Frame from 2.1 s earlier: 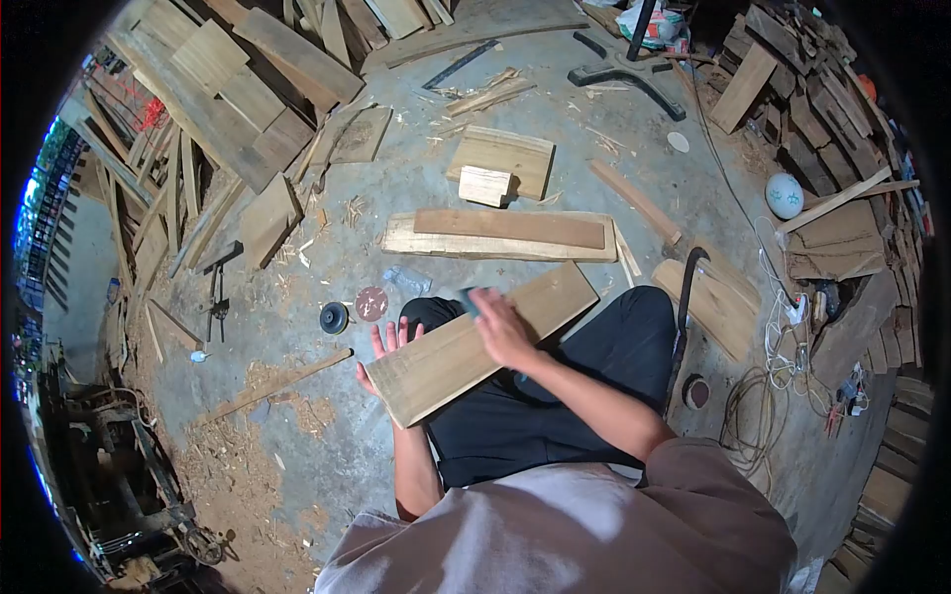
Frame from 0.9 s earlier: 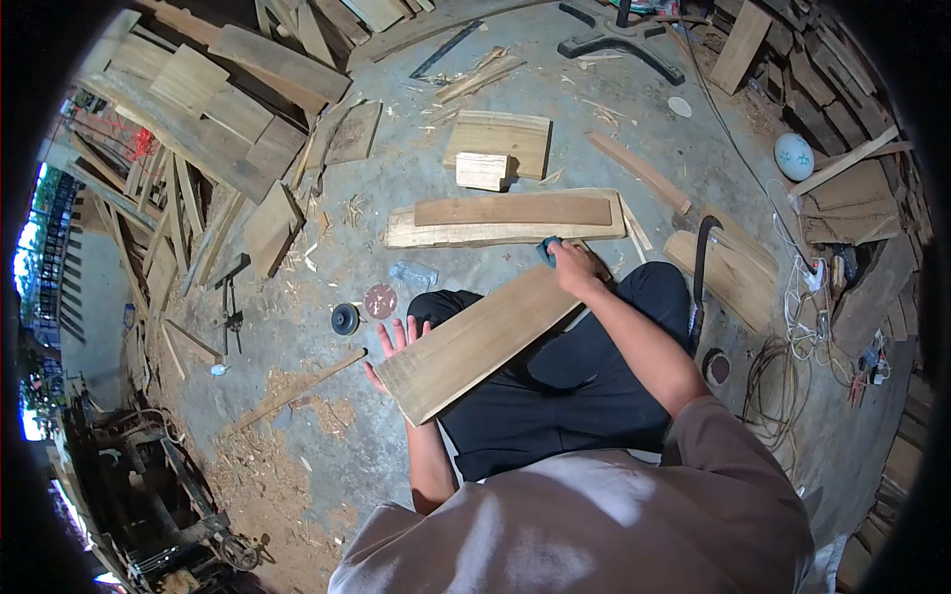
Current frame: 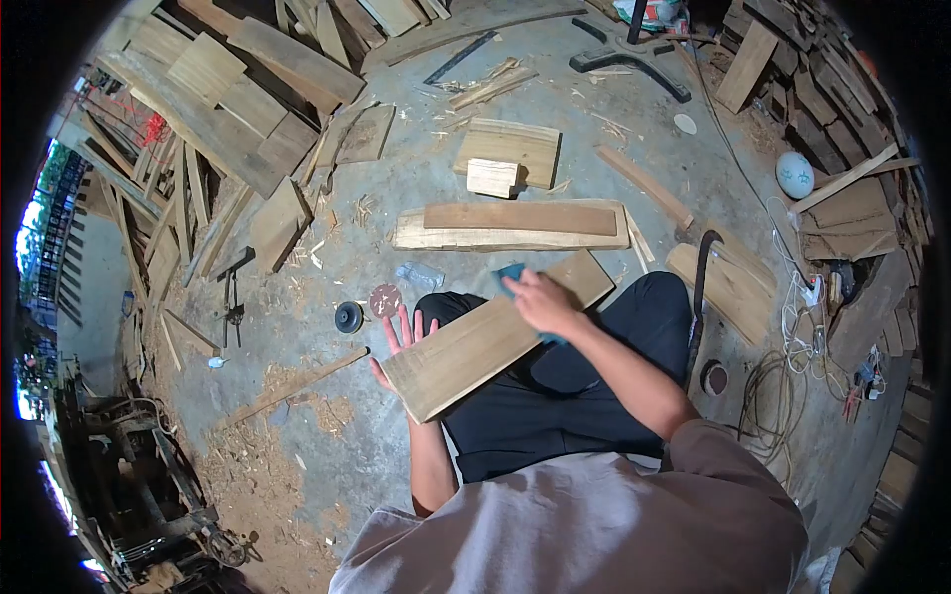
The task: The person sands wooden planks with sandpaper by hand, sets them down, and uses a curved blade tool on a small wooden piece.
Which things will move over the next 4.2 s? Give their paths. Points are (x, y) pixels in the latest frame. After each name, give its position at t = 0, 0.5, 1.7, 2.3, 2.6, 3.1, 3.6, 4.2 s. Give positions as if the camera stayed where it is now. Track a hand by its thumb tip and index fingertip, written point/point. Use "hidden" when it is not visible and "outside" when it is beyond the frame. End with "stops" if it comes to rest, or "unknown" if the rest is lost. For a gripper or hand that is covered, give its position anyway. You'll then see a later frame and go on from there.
teal sandpaper piece: (513, 279) (410, 371) (573, 253) (559, 258) (488, 298) (407, 371) (523, 279) (584, 245)
right hand: (519, 300)/(508, 283) (428, 394)/(407, 377) (578, 268)/(574, 249) (564, 268)/(557, 250) (494, 316)/(490, 302) (423, 395)/(411, 380) (524, 298)/(525, 286) (589, 258)/(587, 247)

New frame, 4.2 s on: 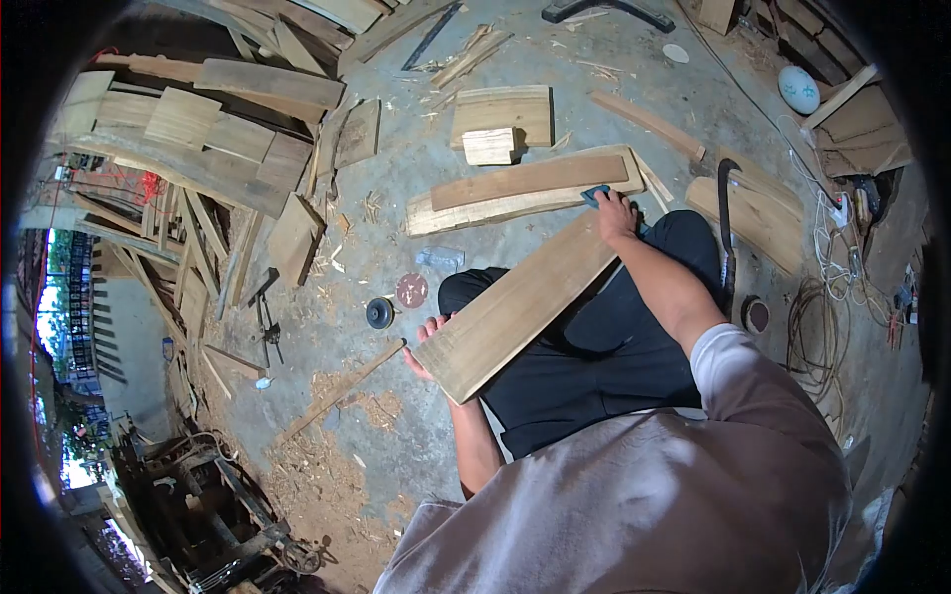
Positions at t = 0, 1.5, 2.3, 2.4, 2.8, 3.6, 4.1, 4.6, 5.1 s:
teal sandpaper piece: (596, 196) (452, 323) (586, 207) (591, 204) (596, 203) (423, 362) (533, 247) (585, 214) (589, 211)
left hand: (403, 350)/(427, 339) (402, 351)/(424, 333) (403, 347)/(428, 341) (401, 347)/(428, 338) (404, 348)/(429, 346) (403, 350)/(425, 335) (401, 347)/(423, 344) (401, 346)/(423, 341) (436, 368)/(435, 339)
right hand: (604, 209)/(600, 198) (468, 345)/(459, 329) (590, 224)/(585, 209) (594, 218)/(591, 202) (601, 211)/(605, 201) (442, 378)/(439, 369) (544, 262)/(545, 252) (587, 221)/(592, 210) (595, 223)/(597, 207)

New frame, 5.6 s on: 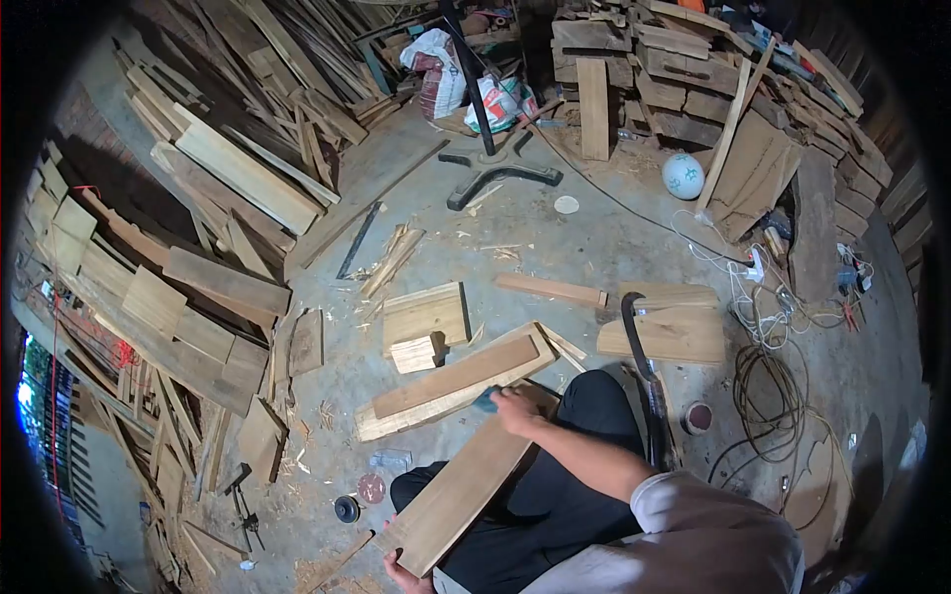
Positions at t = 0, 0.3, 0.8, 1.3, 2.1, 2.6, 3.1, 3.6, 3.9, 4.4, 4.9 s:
teal sandpaper piece: (489, 399) (478, 413) (472, 423) (389, 537) (515, 406) (542, 397) (404, 502) (403, 517) (442, 461) (508, 396) (505, 400)
left hand: (391, 555)/(388, 525) (380, 554)/(379, 518) (380, 552)/(376, 514) (373, 545)/(385, 512) (380, 552)/(383, 527) (374, 546)/(383, 527) stops
right hand: (501, 410)/(495, 398) (493, 418)/(486, 407) (491, 437)/(482, 429) (411, 559)/(388, 541) (508, 414)/(515, 398) (528, 397)/(542, 386) (420, 520)/(406, 499) (420, 531)/(400, 516) (452, 470)/(440, 454) (507, 400)/(512, 382) (501, 411)/(506, 392)

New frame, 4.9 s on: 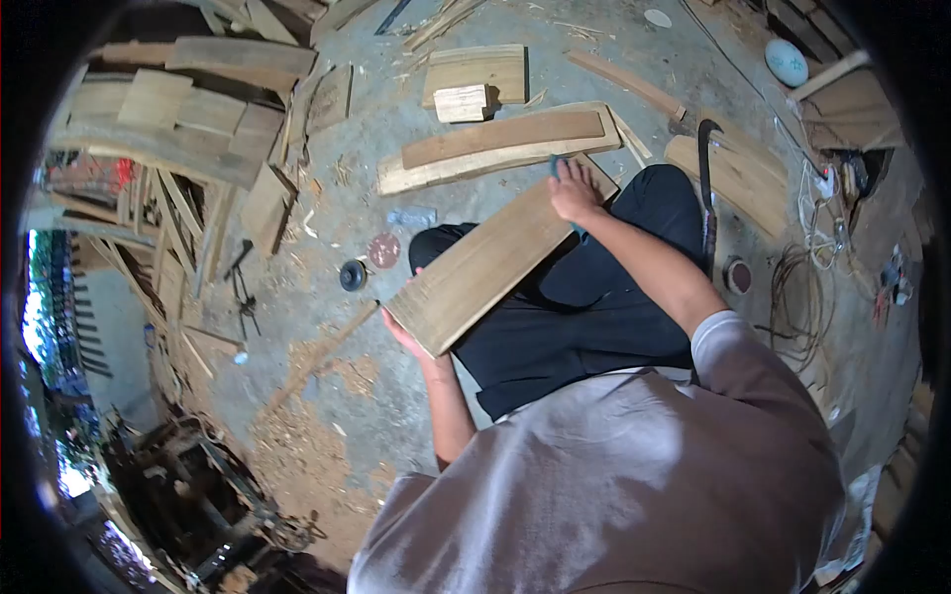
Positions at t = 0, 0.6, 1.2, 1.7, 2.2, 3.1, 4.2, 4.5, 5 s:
teal sandpaper piece: (559, 169) (402, 319) (544, 193) (577, 169) (563, 174) (444, 259) (590, 168) (594, 177) (416, 275)
right hand: (552, 179)/(561, 161) (425, 344)/(399, 321) (539, 203)/(545, 184) (571, 172)/(582, 158) (556, 181)/(568, 165) (462, 277)/(443, 256) (576, 170)/(592, 162) (572, 178)/(603, 176) (436, 296)/(416, 273)

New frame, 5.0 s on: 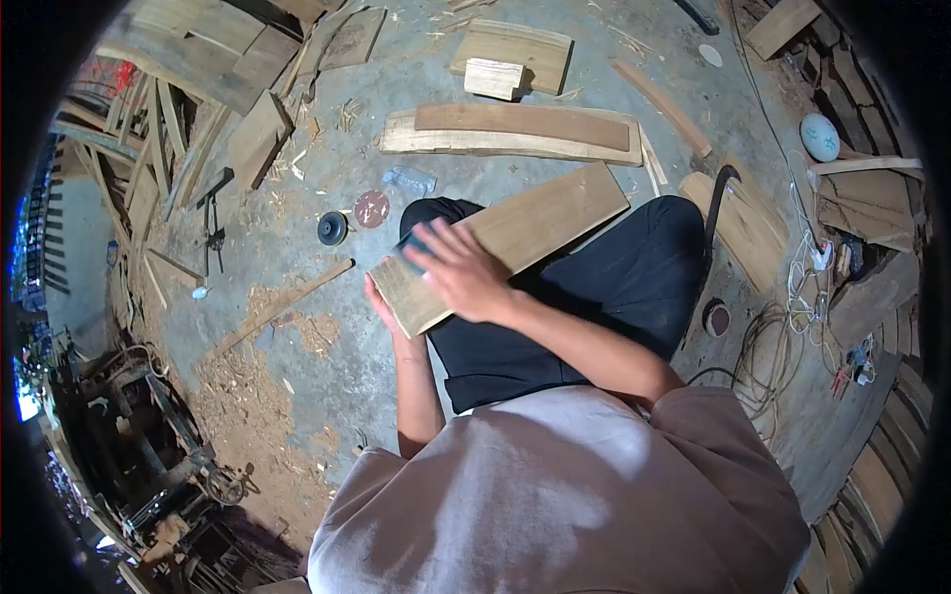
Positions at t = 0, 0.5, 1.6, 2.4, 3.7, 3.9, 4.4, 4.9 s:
wide light-brown wooden plank: (502, 244) (504, 245) (500, 240) (506, 242) (499, 240) (500, 242) (502, 245) (526, 225)
teal sandpaper piece: (412, 249) (440, 242) (607, 177) (446, 223) (584, 160) (598, 157) (555, 170) (596, 148)
left hand: (365, 278)/(390, 256) (364, 274)/(389, 256) (365, 275)/(392, 257) (363, 277)/(389, 256) (368, 270)/(397, 252) (365, 273)/(392, 256) (405, 279)/(404, 270) (445, 249)/(420, 213)
right hand: (429, 277)/(412, 247) (455, 266)/(440, 238) (598, 176)/(613, 171) (458, 247)/(451, 217) (583, 166)/(591, 174) (597, 163)/(603, 170) (564, 195)/(557, 177) (605, 169)/(610, 151)

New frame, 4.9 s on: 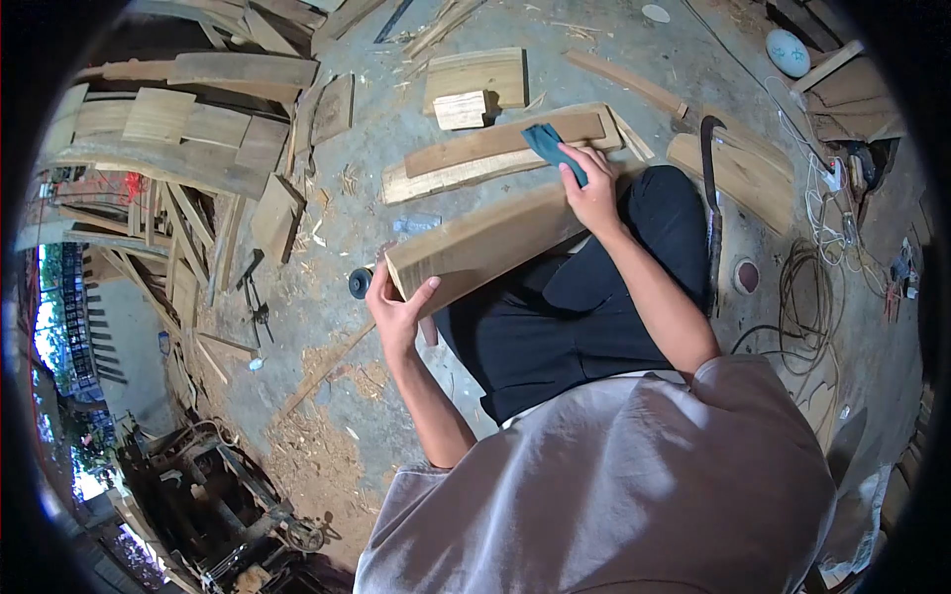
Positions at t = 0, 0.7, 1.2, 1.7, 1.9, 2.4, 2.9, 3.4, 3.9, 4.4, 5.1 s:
wide light-brown wooden plank: (502, 238) (499, 239) (475, 251) (481, 248) (483, 245) (494, 237) (497, 233) (498, 234) (495, 237) (494, 233) (499, 229)
teal sandpaper piece: (550, 147) (525, 186) (477, 200) (444, 230) (383, 298) (416, 262) (521, 160) (558, 136) (444, 247) (381, 297) (511, 188)
left hand: (435, 278)/(408, 252) (379, 285)/(389, 264) (382, 345)/(396, 333) (368, 331)/(395, 318) (377, 332)/(396, 317) (376, 334)/(405, 311) (378, 329)/(404, 313) (381, 328)/(403, 313) (380, 328)/(407, 312) (389, 319)/(406, 306) (385, 318)/(407, 308)
right hand: (566, 164)/(562, 145) (538, 195)/(535, 181) (500, 197)/(493, 192) (472, 236)/(458, 222) (422, 313)/(396, 297) (450, 276)/(428, 257) (540, 165)/(532, 154) (569, 140)/(568, 129) (456, 249)/(455, 242) (405, 317)/(397, 305) (524, 175)/(521, 180)

